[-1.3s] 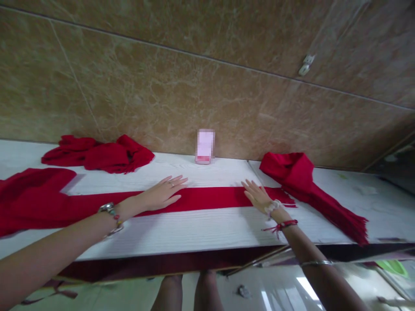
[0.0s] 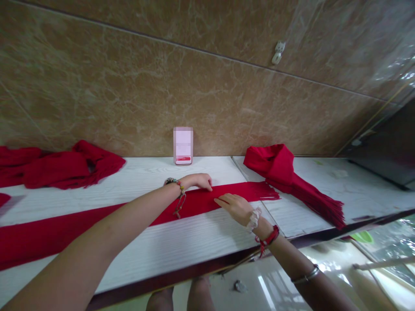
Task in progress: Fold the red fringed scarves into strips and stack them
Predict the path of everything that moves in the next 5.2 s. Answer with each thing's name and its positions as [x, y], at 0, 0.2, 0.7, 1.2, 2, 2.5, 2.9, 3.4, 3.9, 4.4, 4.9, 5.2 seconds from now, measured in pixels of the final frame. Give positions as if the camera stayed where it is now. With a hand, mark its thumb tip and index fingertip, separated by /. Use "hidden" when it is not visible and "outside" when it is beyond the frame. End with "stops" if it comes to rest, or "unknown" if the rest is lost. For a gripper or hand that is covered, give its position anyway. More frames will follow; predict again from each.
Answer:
left hand: [209, 191]/[209, 191] [213, 190]/[211, 191] [197, 202]/[203, 188] [173, 209]/[174, 193] [141, 218]/[145, 200] [98, 221]/[107, 203] [117, 220]/[141, 208] [109, 228]/[135, 211] [86, 231]/[103, 212] [37, 239]/[53, 216] [34, 239]/[54, 215] [46, 231]/[65, 212]
right hand: [222, 205]/[213, 202] [220, 208]/[214, 203] [232, 206]/[227, 194] [194, 205]/[189, 194] [167, 210]/[163, 197] [168, 210]/[163, 199] [169, 209]/[163, 199] [170, 210]/[164, 200] [170, 209]/[165, 200] [128, 216]/[128, 200] [130, 222]/[126, 209] [228, 194]/[224, 186]

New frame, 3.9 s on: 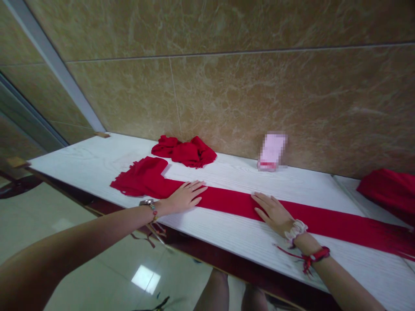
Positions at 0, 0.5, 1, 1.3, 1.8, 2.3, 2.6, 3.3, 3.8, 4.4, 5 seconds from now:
red fringed scarf: [235, 203] [235, 203] [235, 203] [235, 203] [235, 203] [235, 203] [235, 203] [235, 203] [231, 200] [274, 195] [289, 216]
left hand: [200, 198]/[208, 189] [178, 191]/[183, 180] [177, 191]/[184, 180] [182, 189]/[188, 180] [272, 213]/[279, 204] [298, 209]/[297, 203] [302, 209]/[297, 208] [295, 206]/[290, 205] [299, 206]/[293, 204] [356, 192]/[356, 191] [386, 224]/[377, 227]
right hand: [256, 208]/[249, 197] [226, 199]/[224, 186] [225, 204]/[221, 192] [328, 220]/[319, 207] [321, 224]/[310, 209] [316, 234]/[304, 225] [312, 225]/[304, 225] [305, 221]/[299, 220] [304, 218]/[296, 217] [365, 225]/[344, 202] [405, 263]/[383, 235]

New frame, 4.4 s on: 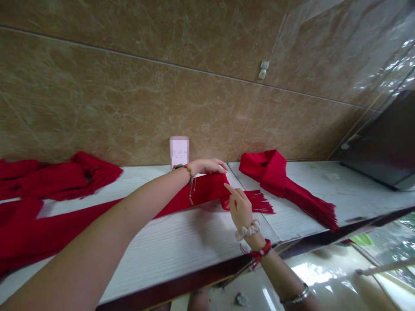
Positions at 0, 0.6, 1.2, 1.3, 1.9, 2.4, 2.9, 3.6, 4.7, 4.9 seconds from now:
red fringed scarf: [165, 200] [194, 212] [194, 216] [193, 219] [192, 213] [187, 213] stops
left hand: [227, 175]/[229, 173] [246, 190]/[245, 192] [237, 194]/[236, 195] [234, 197]/[233, 197] [237, 195]/[236, 185] [244, 209]/[240, 191] [232, 199]/[229, 189] [182, 209]/[181, 192] [154, 226]/[163, 208] [146, 238]/[160, 216]
right hand: [232, 196]/[222, 184] [255, 210]/[247, 197] [261, 205]/[251, 194] [263, 207]/[253, 196] [263, 207]/[251, 198] [252, 197]/[248, 189] [240, 196]/[238, 188] [226, 197]/[224, 187] [176, 220]/[172, 208] [183, 225]/[176, 215]

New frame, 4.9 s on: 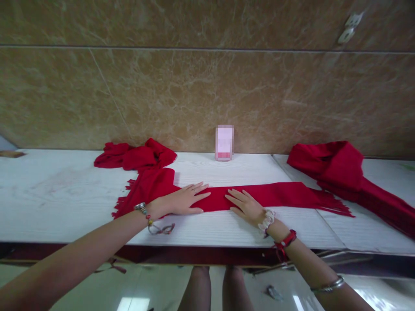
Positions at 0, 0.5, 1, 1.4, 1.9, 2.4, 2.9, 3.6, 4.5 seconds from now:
red fringed scarf: [231, 198] [231, 198] [231, 198] [231, 198] [231, 198] [231, 197] [271, 173] [306, 188] [297, 191]
left hand: [201, 211]/[210, 196] [173, 208]/[182, 209] unknown
right hand: [230, 207]/[223, 197] [233, 205]/[224, 203] [233, 208]/[226, 207] [233, 209]/[225, 205] [235, 210]/[229, 207] [230, 200]/[228, 201] [288, 181]/[270, 173] [331, 196]/[311, 189] [314, 193]/[302, 189]

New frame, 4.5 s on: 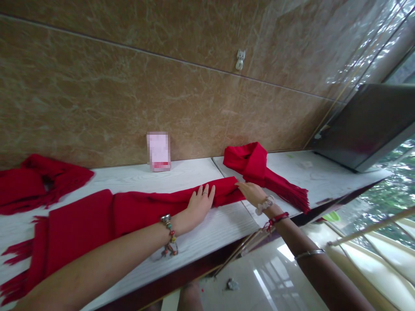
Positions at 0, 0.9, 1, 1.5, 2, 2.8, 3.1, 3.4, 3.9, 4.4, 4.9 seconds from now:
red fringed scarf: [227, 189] [229, 190] [228, 191] [228, 191] [228, 191] [180, 206] [176, 209] [178, 208] [176, 208] [175, 210] [174, 211]
left hand: [204, 199]/[213, 188] [216, 207]/[221, 193] [223, 204]/[223, 190] [224, 205]/[224, 192] [182, 222]/[185, 202] [58, 239]/[75, 217] [12, 241]/[38, 222] [66, 221]/[77, 195] [36, 231]/[60, 223] [1, 274]/[53, 254] [131, 250]/[145, 219]
right hand: [239, 188]/[232, 186] [240, 185]/[232, 182] [235, 181]/[230, 175] [235, 182]/[229, 175] [218, 189]/[215, 181] [168, 208]/[167, 195] [169, 208]/[167, 197] [172, 206]/[167, 199] [180, 209]/[174, 209] [178, 218]/[161, 218] [175, 221]/[160, 222]

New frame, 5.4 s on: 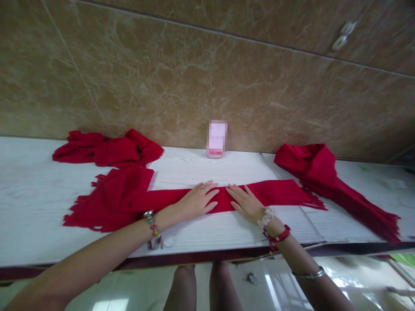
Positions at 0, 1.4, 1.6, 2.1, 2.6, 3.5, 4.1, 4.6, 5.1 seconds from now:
left hand: [215, 205]/[217, 194] [214, 211]/[209, 187] [212, 206]/[209, 187] [183, 210]/[182, 189] [190, 209]/[191, 189] [217, 192]/[216, 192] [215, 191]/[215, 190] [215, 191]/[215, 190] [224, 187]/[219, 187]
right hand: [231, 202]/[223, 190] [282, 187]/[278, 177] [241, 196]/[235, 182] [225, 202]/[219, 189] [221, 199]/[216, 187] [228, 205]/[222, 202] [226, 202]/[221, 202] [226, 205]/[225, 207] [231, 200]/[223, 197]

